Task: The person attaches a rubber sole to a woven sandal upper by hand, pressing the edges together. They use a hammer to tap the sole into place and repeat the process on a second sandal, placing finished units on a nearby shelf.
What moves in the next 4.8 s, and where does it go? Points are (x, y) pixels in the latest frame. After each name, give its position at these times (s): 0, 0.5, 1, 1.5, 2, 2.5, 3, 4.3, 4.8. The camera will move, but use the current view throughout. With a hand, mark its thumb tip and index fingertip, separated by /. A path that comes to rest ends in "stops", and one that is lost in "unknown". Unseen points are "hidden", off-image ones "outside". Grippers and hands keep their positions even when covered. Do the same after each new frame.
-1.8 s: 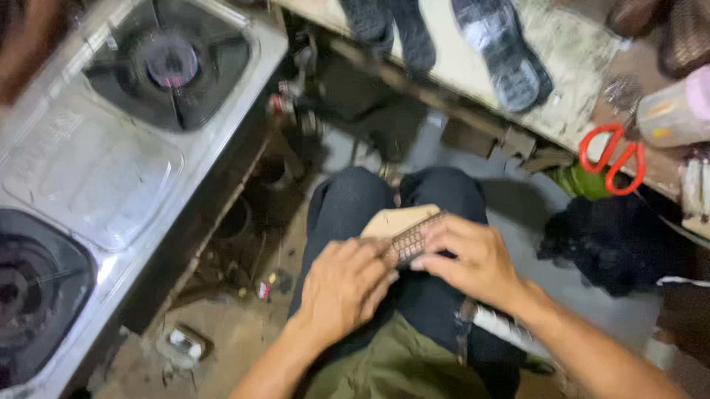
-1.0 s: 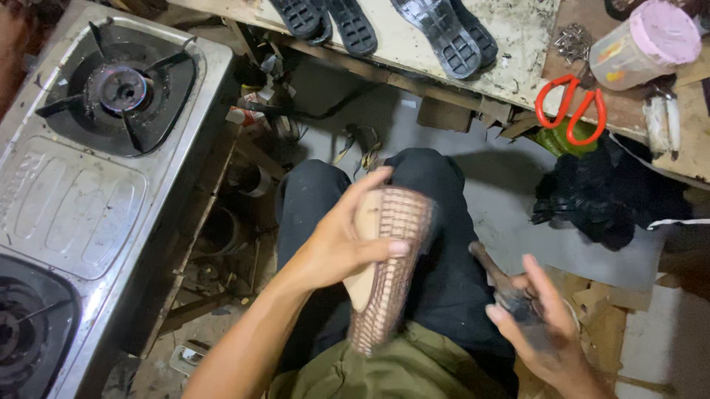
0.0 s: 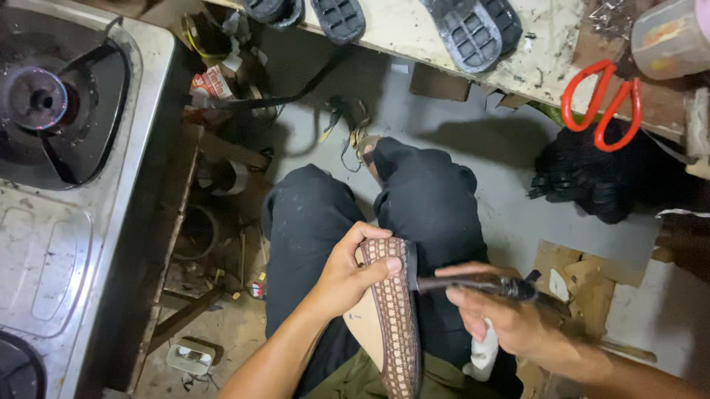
brown woven shoe on a last: (388, 313) (384, 320) (382, 320) (382, 313) (379, 302) (347, 317) outside (369, 303) (373, 284)
hammer with white handle: (490, 305) (495, 349) (491, 362) (482, 297) (486, 273) (488, 322) outside outside (482, 354)
left hand: (395, 262)/(388, 238) (388, 257)/(380, 236) (387, 259)/(382, 237) (391, 280)/(384, 251) (395, 289)/(386, 257) (362, 331)/(353, 272) outside (352, 320)/(388, 313) (373, 308)/(379, 285)
right hand: (456, 293)/(439, 277) (442, 338)/(425, 312) (443, 360)/(429, 340) (442, 282)/(429, 271) (445, 272)/(428, 263) (447, 325)/(424, 289) outside/(446, 392) outside/(395, 367) (443, 358)/(435, 346)

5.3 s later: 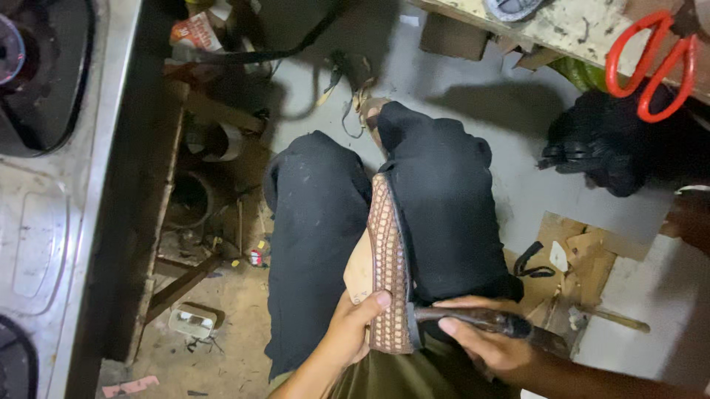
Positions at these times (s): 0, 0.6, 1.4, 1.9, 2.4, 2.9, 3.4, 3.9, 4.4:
brown woven shoe on a last: (385, 268) (382, 280) (406, 290) (378, 221) (385, 211) (382, 211) (387, 214) (376, 216) (385, 202)
hammer with white handle: (494, 326) (488, 318) (483, 315) (439, 303) (425, 248) (468, 257) (583, 349) (493, 229) (451, 300)
left hand: (385, 296)/(396, 275) (373, 306)/(388, 289) (364, 339)/(381, 283) (321, 253)/(315, 220) (330, 231)/(322, 209) (324, 231)/(316, 212) (325, 236)/(317, 218) (319, 227)/(315, 208) (321, 209)/(321, 191)
right hand: (451, 324)/(437, 310) (439, 316)/(427, 295) (470, 350)/(468, 319) (442, 324)/(433, 280) (410, 277)/(420, 223) (446, 279)/(452, 250) (470, 293)/(484, 279) (484, 257)/(491, 226) (427, 304)/(427, 267)

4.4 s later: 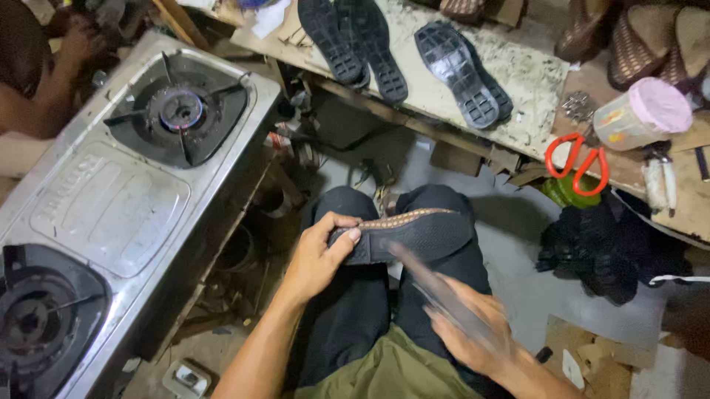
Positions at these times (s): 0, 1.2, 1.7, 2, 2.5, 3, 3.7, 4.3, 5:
hammer with white handle: (449, 305) (476, 289) (605, 305) (536, 274) (594, 306) (504, 279) (478, 277) (515, 309) (473, 282)
left hand: (356, 235)/(356, 226) (393, 267)/(403, 207) (388, 272)/(402, 213) (385, 267)/(393, 215) (384, 262)/(397, 220) (382, 259)/(402, 218) (385, 261)/(403, 211) (386, 265)/(401, 215) (358, 259)/(364, 195)
right hand: (431, 308)/(431, 278) (474, 328)/(485, 322) (551, 316)/(550, 296) (513, 303)/(509, 284) (545, 339)/(550, 301) (487, 310)/(492, 294) (479, 318)/(490, 307) (476, 320)/(485, 291) (458, 309)/(461, 288)

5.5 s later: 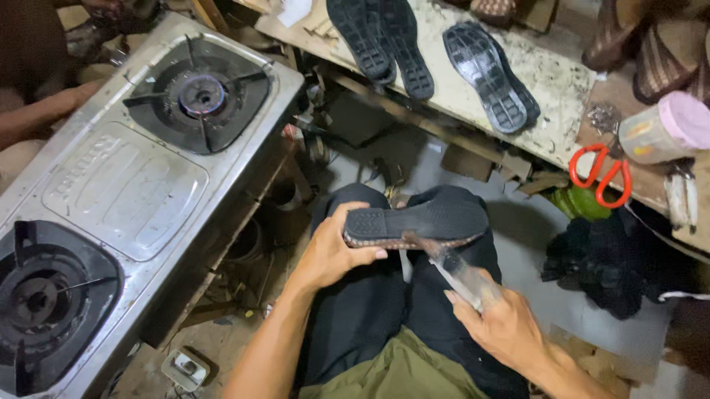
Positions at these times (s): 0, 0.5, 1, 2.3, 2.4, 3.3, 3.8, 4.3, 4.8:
brown woven shoe on a last: (415, 226) (420, 226) (424, 236) (437, 257) (438, 257) (429, 240) (416, 236) (423, 233) (466, 291)
hammer with white handle: (460, 277) (402, 273) (437, 295) (680, 296) (588, 267) outside (563, 281) (556, 329) (594, 396)
left hand: (380, 256)/(365, 206) (387, 257)/(375, 204) (390, 273)/(373, 222) (416, 261)/(435, 225) (414, 261)/(433, 224) (418, 275)/(436, 215) (414, 270)/(434, 207) (416, 256)/(427, 195) (466, 325)/(470, 243)
right hand: (462, 304)/(468, 287) (428, 300)/(433, 268) (443, 327)/(439, 292) (568, 303)/(584, 282) (525, 295)/(527, 284) (590, 321)/(598, 299) (497, 309)/(500, 302) (499, 339)/(517, 319) (455, 366)/(491, 308)

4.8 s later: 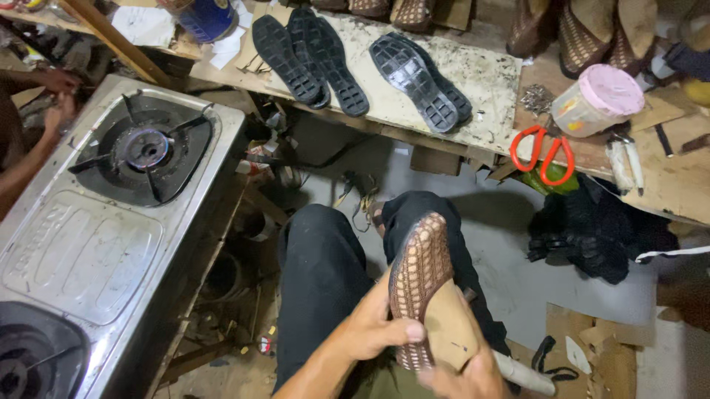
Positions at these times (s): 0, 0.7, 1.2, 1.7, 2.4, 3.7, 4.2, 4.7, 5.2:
brown woven shoe on a last: (427, 290) (406, 319) (407, 290) (503, 129) outside outside stops
brown woven shoe on a last: (412, 13) (412, 13) (412, 13) (412, 13) (412, 13) outside outside (409, 97) (264, 154)
left hand: (411, 328)/(417, 243) (361, 322)/(363, 282) (368, 280)/(364, 234) outside (340, 219)/(334, 214) (346, 218)/(335, 220) (347, 211)/(336, 216) (371, 212)/(360, 185) (258, 201)/(247, 185)
right hand: (433, 367)/(460, 301) (452, 366)/(449, 299) (434, 351)/(440, 298) (513, 159)/(522, 102) outside outside (439, 3)/outside (445, 145)/(452, 95) (416, 266)/(416, 228)

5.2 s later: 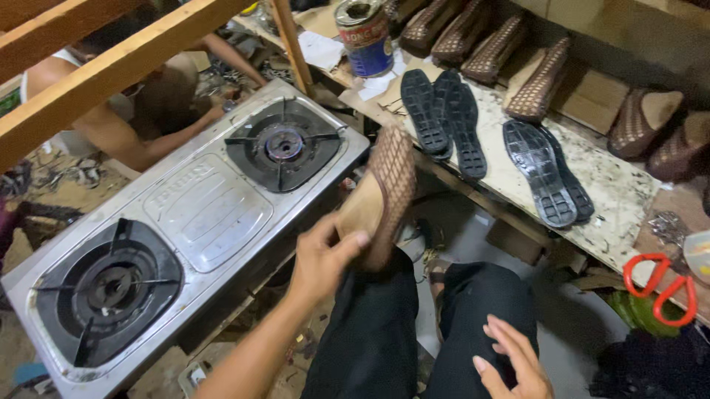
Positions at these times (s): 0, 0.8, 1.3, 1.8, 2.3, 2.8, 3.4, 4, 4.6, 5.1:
hammer with white handle: hidden hidden hidden hidden outside (621, 345) (642, 228) (664, 215) hidden hidden
brown woven shoe on a last: (379, 197) (240, 136) (234, 137) (304, 55) (278, 308) outside (409, 398) (409, 398) hidden hidden
glossy black rubber sole: (538, 172) (538, 172) (538, 172) (538, 172) (538, 172) (538, 172) (538, 172) (547, 164) (411, 120) (208, 128)
left hand: (362, 238)/(355, 218) (233, 141)/(218, 127) (217, 150)/(201, 126) (274, 74)/(271, 60) (239, 326)/(239, 305) outside/(417, 385) (437, 358)/(445, 345) (439, 341)/(450, 332) (443, 330)/(455, 323) (455, 318)/(471, 312)
right hand: (477, 359)/(490, 319) (467, 360)/(468, 345) (461, 353)/(461, 338) (470, 362)/(470, 347) outside/(490, 398) (613, 380)/(635, 347) (630, 235)/(642, 218) (548, 164)/(543, 153) (424, 125)/(432, 131) (234, 144)/(238, 135)

